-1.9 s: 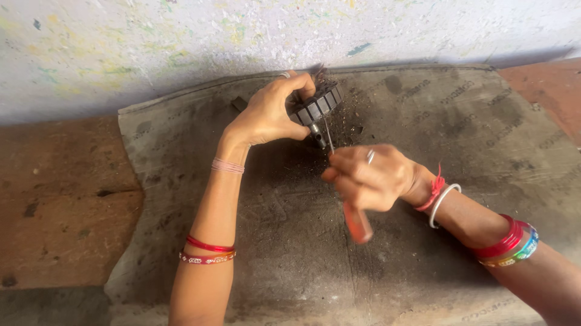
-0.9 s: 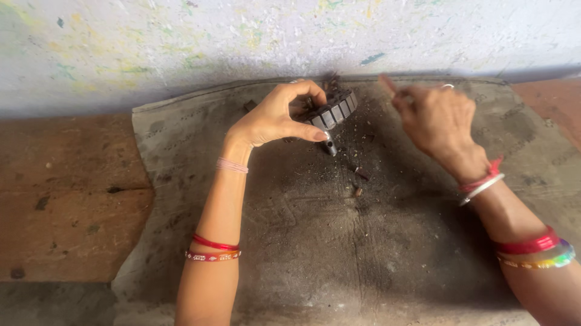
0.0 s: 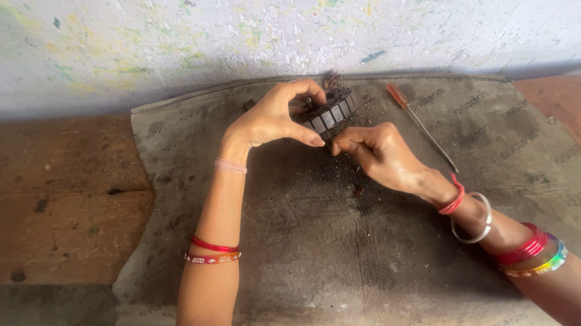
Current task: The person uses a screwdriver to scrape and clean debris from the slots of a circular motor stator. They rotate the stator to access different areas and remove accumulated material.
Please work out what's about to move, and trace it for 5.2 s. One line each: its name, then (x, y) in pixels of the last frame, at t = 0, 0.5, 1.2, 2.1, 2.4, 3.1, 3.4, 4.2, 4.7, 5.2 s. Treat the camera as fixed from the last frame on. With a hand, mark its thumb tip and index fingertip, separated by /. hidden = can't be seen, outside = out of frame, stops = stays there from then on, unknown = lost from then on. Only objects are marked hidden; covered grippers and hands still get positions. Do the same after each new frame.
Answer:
round slotted metal motor stator: (325, 114) (327, 112) (324, 112) (318, 116) (319, 117) (345, 128) (343, 120) (346, 123) (336, 117) (344, 113)
left hand: (319, 146)/(325, 108) (322, 141)/(325, 109) (319, 143)/(324, 109) (308, 95)/(305, 97) (315, 100)/(311, 99) (356, 119)/(339, 114) (323, 83)/(302, 119) (329, 81)/(329, 94) (319, 77)/(323, 87) (311, 99)/(317, 84)
right hand: (354, 143)/(339, 148) (367, 139)/(341, 141) (402, 83)/(390, 89) (383, 93)/(379, 85) (359, 127)/(349, 101) (372, 108)/(364, 99) (372, 105)/(362, 91) (377, 108)/(365, 95) (376, 107)/(376, 87) (405, 123)/(421, 116)

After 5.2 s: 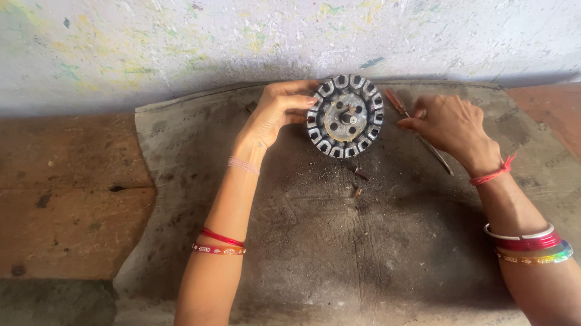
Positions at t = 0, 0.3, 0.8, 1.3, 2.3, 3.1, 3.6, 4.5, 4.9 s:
round slotted metal motor stator: (345, 116) (353, 112) (355, 110) (356, 109) (355, 109) (358, 105) (359, 104) (357, 107) (356, 109)
screwdriver with orange-red handle: (418, 132) (427, 109) (443, 72) (437, 97) (431, 110) (337, 182) (346, 175) (350, 185) (468, 92)
left hand: (313, 102)/(320, 88) (326, 96)/(325, 94) (325, 97)/(328, 100) (326, 105)/(325, 102) (339, 148)/(339, 108) (341, 142)/(340, 118) (331, 105)/(338, 109) (348, 114)/(346, 117) (339, 108)/(334, 101)
right hand: (403, 127)/(419, 121) (425, 102)/(429, 111) (428, 66)/(418, 69) (415, 99)/(407, 93) (429, 108)/(399, 114) (331, 184)/(342, 172) (331, 185)/(359, 172) (339, 194)/(361, 182) (464, 89)/(422, 101)

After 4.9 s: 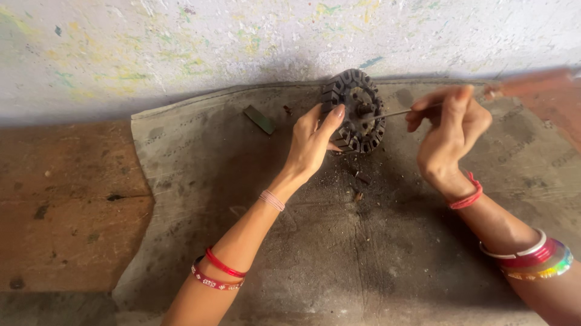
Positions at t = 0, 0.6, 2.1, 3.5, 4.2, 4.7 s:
round slotted metal motor stator: (354, 111) (351, 120) (350, 120) (338, 123) stops
screwdriver with orange-red handle: (470, 96) (438, 112) (454, 84) (447, 84) (418, 92) (442, 83)
left hand: (336, 112)/(332, 103) (328, 108)/(331, 111) (351, 164)/(330, 88) (335, 123)/(325, 101) (333, 117)/(326, 103) (329, 122)/(323, 110)
right hand: (466, 90)/(422, 103) (414, 108)/(392, 116) (451, 81)/(423, 103) (438, 71)/(414, 94) (410, 83)/(397, 102) (444, 67)/(427, 91)

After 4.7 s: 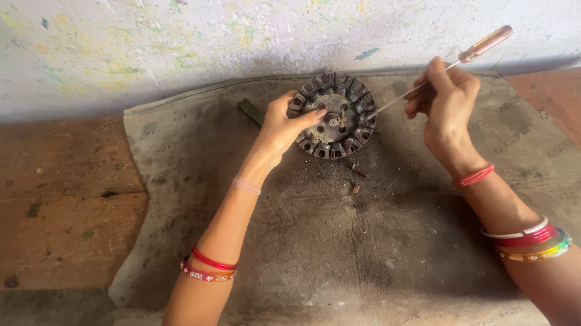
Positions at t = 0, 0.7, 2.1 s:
screwdriver with orange-red handle: (438, 73) (425, 76) (464, 74)
left hand: (324, 114)/(318, 102) (363, 143)/(360, 136) (317, 99)/(298, 70)
right hand: (439, 57)/(422, 81) (414, 65)/(402, 88) (453, 62)/(418, 81)

